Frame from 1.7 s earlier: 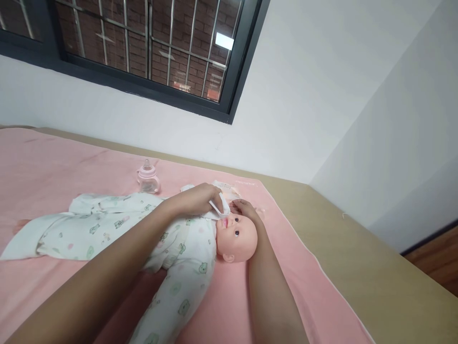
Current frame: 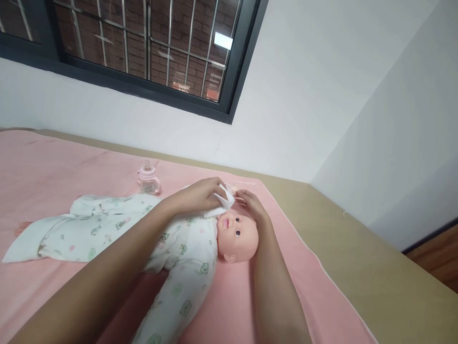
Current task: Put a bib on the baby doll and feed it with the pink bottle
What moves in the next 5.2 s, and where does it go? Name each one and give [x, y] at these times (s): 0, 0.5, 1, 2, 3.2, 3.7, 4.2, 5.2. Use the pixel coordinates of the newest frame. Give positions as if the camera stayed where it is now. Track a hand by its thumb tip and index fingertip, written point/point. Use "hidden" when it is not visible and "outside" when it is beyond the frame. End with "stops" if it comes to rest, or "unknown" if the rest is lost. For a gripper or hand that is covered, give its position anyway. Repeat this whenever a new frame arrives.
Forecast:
white tissue: [225, 200] [219, 186] [247, 202] [233, 191] [233, 191] [233, 191] [233, 191] hidden
pink baby bottle: [148, 179] [148, 179] [148, 179] [148, 179] [153, 177] [159, 163] [198, 180] [178, 187]
clear bottle cap: [261, 212] [261, 212] [261, 212] [261, 212] hidden hidden [251, 151] [176, 158]
left hand: [219, 205]/[227, 209] [204, 176]/[208, 173] [148, 156]/[137, 147] [149, 143]/[141, 135] [159, 185]/[156, 182] [167, 170]/[156, 155] [200, 190]/[198, 156] [190, 199]/[194, 153]
right hand: [235, 192]/[237, 195] [229, 187]/[231, 187] [253, 191]/[250, 188] [234, 207]/[234, 206] unknown

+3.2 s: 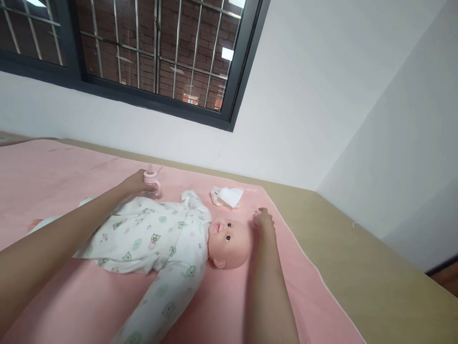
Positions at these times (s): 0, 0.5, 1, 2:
pink baby bottle: [151, 182] [156, 168] [184, 184] [160, 189]
clear bottle cap: hidden hidden [229, 158] [155, 164]
left hand: [158, 189]/[155, 186] [165, 175]/[156, 161] [189, 194]/[191, 162] [178, 202]/[187, 159]

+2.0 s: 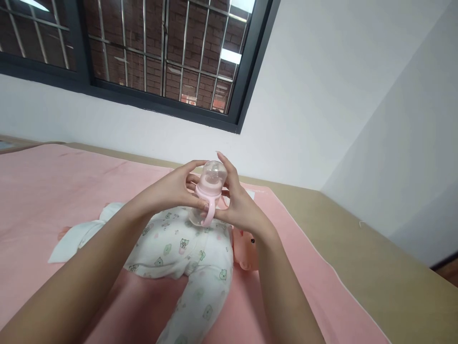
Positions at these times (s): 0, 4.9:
pink baby bottle: [207, 197] [275, 210]
clear bottle cap: [214, 175] [281, 200]
left hand: [212, 207]/[212, 164] [264, 322]/[270, 309]
right hand: [199, 214]/[216, 151] [287, 217]/[293, 217]

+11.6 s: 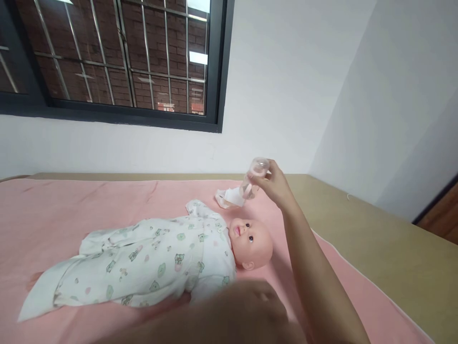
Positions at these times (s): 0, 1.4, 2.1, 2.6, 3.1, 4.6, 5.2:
pink baby bottle: [254, 180] [196, 208] [190, 210] [173, 183] [153, 190] [159, 200] [161, 200]
clear bottle cap: [260, 167] [215, 193] [214, 196] [257, 168] [262, 208] [263, 208] hidden
left hand: [291, 325]/[277, 309] [197, 224]/[206, 199] unknown
right hand: [250, 177]/[257, 166] [193, 216]/[203, 189] [194, 222]/[201, 192] [247, 175]/[256, 162] [263, 207]/[270, 199] [260, 208]/[271, 199] [266, 198]/[272, 200]

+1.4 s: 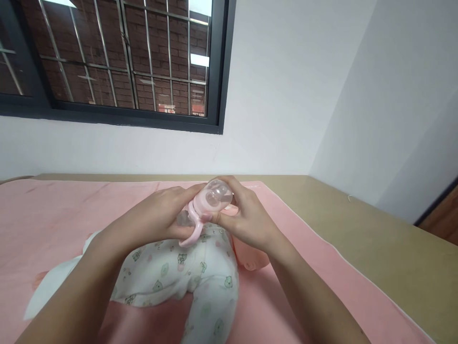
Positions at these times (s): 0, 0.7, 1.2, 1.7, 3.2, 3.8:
pink baby bottle: [200, 209] [194, 211] [176, 184] [155, 191] [161, 201] [164, 202]
clear bottle cap: [218, 194] [217, 197] [258, 170] [263, 209] [264, 209] hidden
right hand: [197, 217]/[206, 190] [198, 223]/[204, 194] [248, 177]/[257, 163] [264, 208]/[271, 200] [261, 209]/[272, 200] [267, 199]/[273, 201]

